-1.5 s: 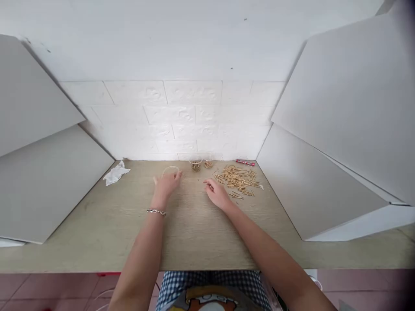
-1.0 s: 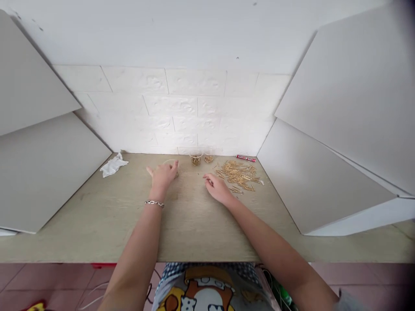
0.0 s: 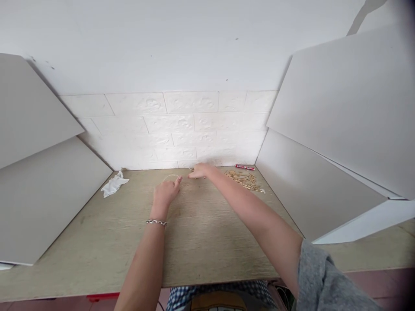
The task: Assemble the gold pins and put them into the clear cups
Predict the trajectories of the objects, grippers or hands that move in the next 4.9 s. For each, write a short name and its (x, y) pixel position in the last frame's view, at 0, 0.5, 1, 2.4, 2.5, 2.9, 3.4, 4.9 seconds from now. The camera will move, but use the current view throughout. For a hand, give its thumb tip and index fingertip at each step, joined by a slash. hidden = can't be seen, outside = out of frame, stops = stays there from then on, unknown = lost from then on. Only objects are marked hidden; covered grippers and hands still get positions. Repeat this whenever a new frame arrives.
small gold pin: hidden hidden hidden (205, 173) (211, 181) (212, 187) stops
left hand: (181, 178)/(176, 192) (181, 178)/(177, 191) (181, 178)/(177, 192) (201, 181)/(202, 180) (208, 186)/(206, 183) (211, 188)/(209, 187) (212, 191)/(213, 193) (212, 188)/(211, 189)
right hand: (189, 178)/(195, 176) (186, 175)/(195, 176) (185, 175)/(194, 177) (207, 173)/(204, 171) (212, 182)/(209, 180) (213, 187)/(215, 183) (214, 192)/(208, 182) (212, 188)/(211, 189)

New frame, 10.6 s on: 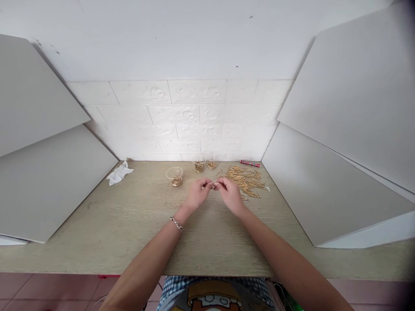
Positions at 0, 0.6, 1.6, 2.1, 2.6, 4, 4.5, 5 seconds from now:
left hand: (212, 183)/(213, 189) (213, 182)/(213, 189) (210, 183)/(211, 187) (211, 183)/(211, 188) (202, 178)/(202, 180) (200, 180)/(199, 180) (200, 180)/(200, 180) (203, 181)/(204, 182)
right hand: (216, 184)/(215, 185) (215, 183)/(214, 184) (209, 159)/(214, 164) unknown

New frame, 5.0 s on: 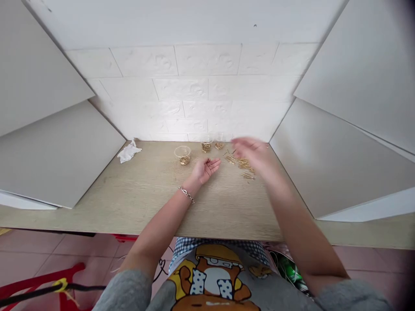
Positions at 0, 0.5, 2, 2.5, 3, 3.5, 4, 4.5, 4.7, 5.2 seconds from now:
small gold pin: hidden (213, 163) (222, 161) stops
left hand: (210, 160)/(210, 160) (212, 160)/(213, 161) (220, 162)/(220, 162) (219, 164)/(219, 165) (218, 164)/(219, 166) (221, 162)/(220, 165) stops

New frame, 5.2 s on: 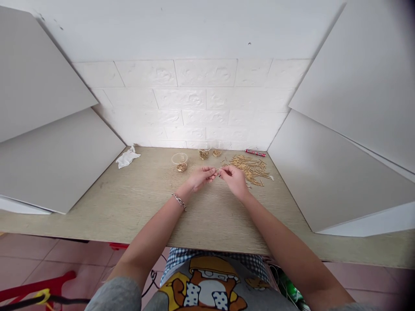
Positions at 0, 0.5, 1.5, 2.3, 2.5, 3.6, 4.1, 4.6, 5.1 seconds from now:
left hand: (218, 170)/(217, 173) (219, 169)/(215, 174) (217, 170)/(214, 176) (217, 172)/(214, 177) (217, 170)/(214, 176) (216, 166)/(213, 173) (210, 162)/(208, 172) (212, 165)/(211, 165) (217, 169)/(217, 172)

